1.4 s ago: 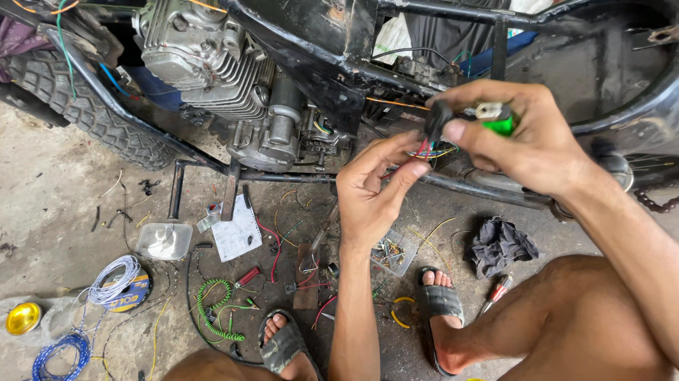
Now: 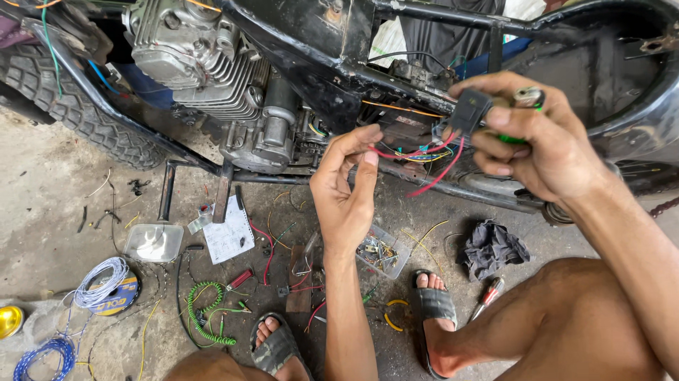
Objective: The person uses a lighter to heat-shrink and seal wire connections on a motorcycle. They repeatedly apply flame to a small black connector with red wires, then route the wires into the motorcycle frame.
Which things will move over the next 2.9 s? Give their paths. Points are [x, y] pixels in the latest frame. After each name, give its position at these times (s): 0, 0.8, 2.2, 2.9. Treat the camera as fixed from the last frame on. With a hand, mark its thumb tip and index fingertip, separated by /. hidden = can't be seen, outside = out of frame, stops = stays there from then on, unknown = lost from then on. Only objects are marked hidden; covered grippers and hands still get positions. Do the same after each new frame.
black connector with red wires: [468, 112] [442, 129] [373, 67] [347, 75]
green lighter: [523, 111] [493, 116] [454, 120] [437, 148]
left hand: [371, 151]/[375, 131] [459, 185]/[461, 193] [392, 115]/[391, 98] [371, 104]/[368, 104]
right hand: [487, 119]/[458, 97] [465, 127]/[419, 113] [396, 138]/[391, 139] [393, 168]/[389, 172]

